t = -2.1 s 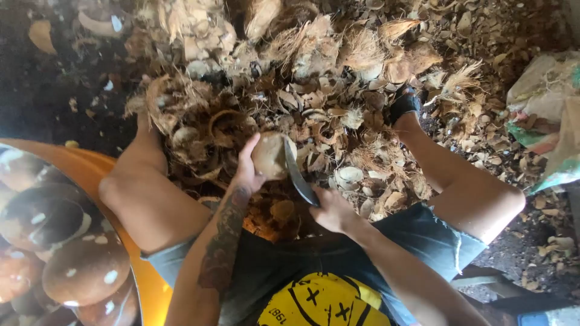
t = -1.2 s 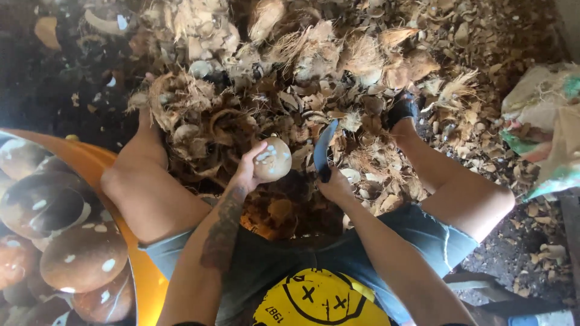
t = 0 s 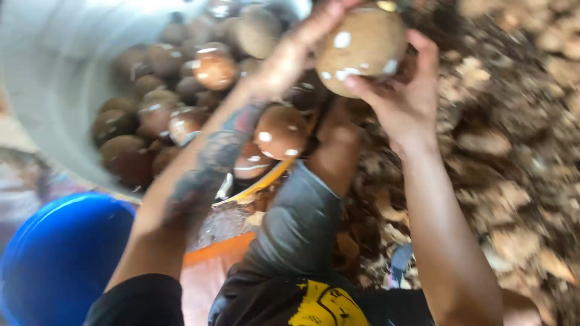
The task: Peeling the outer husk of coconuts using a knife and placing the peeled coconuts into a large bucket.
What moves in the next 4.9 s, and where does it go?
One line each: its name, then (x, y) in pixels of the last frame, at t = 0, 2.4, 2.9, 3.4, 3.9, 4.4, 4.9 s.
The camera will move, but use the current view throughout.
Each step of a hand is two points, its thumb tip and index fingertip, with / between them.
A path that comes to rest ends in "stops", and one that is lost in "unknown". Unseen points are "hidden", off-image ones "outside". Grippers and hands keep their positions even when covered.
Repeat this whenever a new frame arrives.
peeled coconut with white spots: (361, 50) (263, 100) stops
coconut with fibrous husk: (510, 244) (510, 244) (510, 244) (510, 244) (510, 244) (501, 239) (469, 253)
left hand: (334, 9)/(360, 4) (456, 237)/(454, 214) (419, 219)/(417, 201) (420, 199)/(416, 185) (417, 183)/(416, 168) (422, 192)/(423, 178) (443, 221)/(442, 205)
right hand: (348, 82)/(402, 36) outside unknown

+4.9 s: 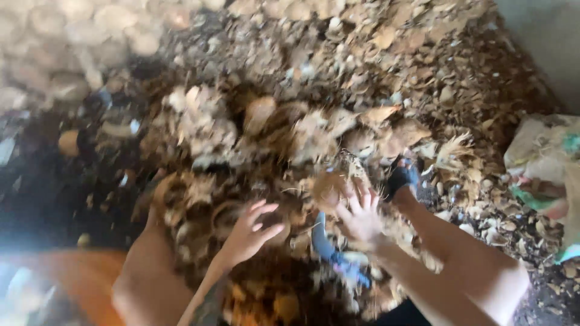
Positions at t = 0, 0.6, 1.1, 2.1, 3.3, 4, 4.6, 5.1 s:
curved knife: (326, 249) (326, 249) (326, 249) (324, 236) (338, 307) (291, 273) (317, 241) (300, 263)
coconut with fibrous husk: (337, 187) (265, 264) (273, 252) (254, 236) (252, 232) (254, 244) (263, 260) (281, 280)
left hand: (283, 227)/(277, 205) (266, 241)/(263, 228) (240, 239)/(262, 224) (221, 232)/(235, 225) (225, 233)/(235, 228) (226, 235)/(237, 229) (239, 238)/(270, 233) (257, 290)/(280, 241)
right hand: (347, 214)/(329, 193) (278, 263)/(294, 230) (294, 235)/(309, 221) (333, 262)/(341, 252) (303, 296)/(311, 308) (310, 299)/(311, 302) (325, 257)/(334, 244) (268, 258)/(261, 264)

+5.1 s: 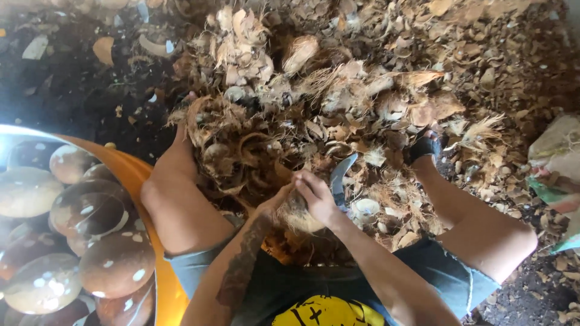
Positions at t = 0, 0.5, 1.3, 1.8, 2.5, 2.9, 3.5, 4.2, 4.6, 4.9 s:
coconut with fibrous husk: (299, 208) (298, 199) (301, 221) (296, 211) (303, 200) (312, 200) (319, 218) (311, 218) (314, 209) (329, 189)
left hand: (271, 217)/(298, 181) (295, 211)/(304, 186) (306, 207)/(321, 188) (290, 186)/(309, 194) (294, 174)/(310, 179) (300, 181)/(316, 170) (307, 201)/(329, 187) (309, 221)/(316, 202) (319, 225)/(322, 186) (338, 218)/(325, 158)
right hand: (297, 179)/(289, 184) (338, 149)/(313, 169) (358, 153)/(331, 165) (403, 161)/(403, 169) (336, 164)/(313, 174) (392, 153)/(347, 173) (411, 124)/(375, 132) (306, 197)/(317, 200) (356, 163)/(343, 169) (370, 152)/(355, 160)

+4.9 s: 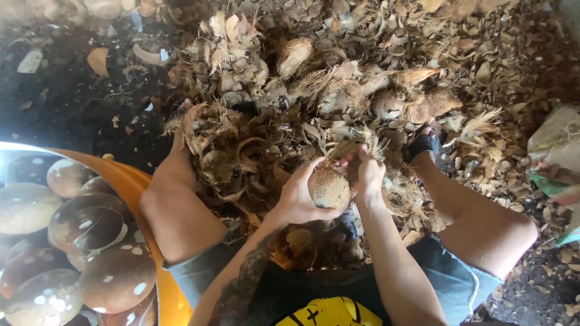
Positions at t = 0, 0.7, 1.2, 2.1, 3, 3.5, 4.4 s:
curved knife: (350, 225) (350, 225) (350, 225) (350, 225) (342, 185) (492, 242) (333, 240)
coconut with fibrous husk: (328, 189) (312, 211) (322, 216) (312, 219) (287, 179) (284, 181) (284, 187)
left hand: (338, 219)/(323, 158) (326, 227)/(325, 198) (338, 220)/(335, 192) (299, 231)/(309, 197) (266, 161)/(287, 159) (266, 167)/(278, 167) (278, 175)/(279, 169)
right hand: (368, 151)/(354, 160) (346, 164)/(352, 175) (383, 157)/(369, 173) (395, 148)/(420, 150) (340, 220)/(346, 210) (350, 265)/(348, 260) (325, 258)/(327, 265)

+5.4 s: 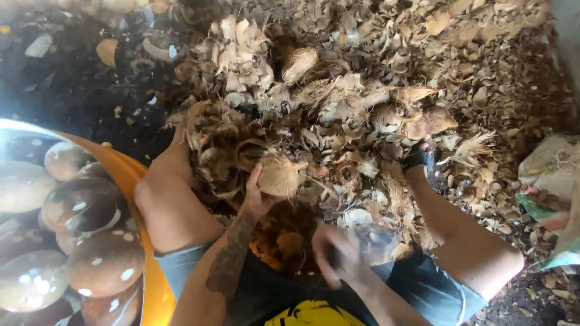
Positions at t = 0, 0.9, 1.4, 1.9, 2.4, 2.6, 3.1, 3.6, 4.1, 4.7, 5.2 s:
curved knife: (362, 246) (369, 246) (330, 205) (308, 208) (447, 288) (323, 222) (315, 205) (450, 275) (433, 203) (461, 220) (337, 205)
coconut with fibrous husk: (279, 177) (277, 182) (281, 183) (270, 185) (275, 187) (276, 181) (271, 178) (275, 183) (273, 181) (274, 193) (280, 190)
left hand: (259, 166)/(278, 167) (263, 170)/(278, 171) (259, 171)/(281, 170) (251, 167)/(274, 163) (255, 169)/(275, 166) (250, 166)/(271, 164) (250, 168)/(274, 161) (264, 169)/(276, 167) (265, 167)/(277, 169) (272, 176)/(286, 177) (271, 174)/(282, 173)
right hand: (285, 219)/(289, 222) (308, 267)/(309, 259) (311, 249)/(314, 252) (314, 242)/(316, 247) (332, 246)/(334, 245) (316, 252)/(316, 259) (314, 238)/(312, 241) (333, 239)/(331, 229) (331, 234)/(338, 241) (339, 241)/(349, 247) (323, 243)/(327, 246)

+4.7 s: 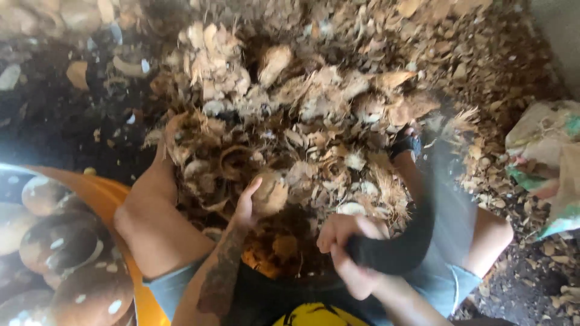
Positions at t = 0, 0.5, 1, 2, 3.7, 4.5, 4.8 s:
curved knife: (430, 226) (323, 208) (313, 196) (299, 224) (301, 201) (326, 219) (392, 199)
coconut with fibrous husk: (267, 193) (272, 189) (261, 179) (268, 194) (272, 175) (263, 177) (261, 179)
left hand: (262, 176)/(277, 175) (261, 175)/(273, 172) (236, 169)/(261, 162) (251, 170)/(273, 172) (250, 168)/(268, 166) (237, 167)/(262, 160) (245, 166)/(260, 162)
right hand: (330, 239)/(341, 244) (318, 241)/(322, 243) (314, 237)/(317, 245) (314, 242)/(314, 253) (312, 254)/(320, 250) (323, 242)/(326, 249) (323, 237)/(331, 242)

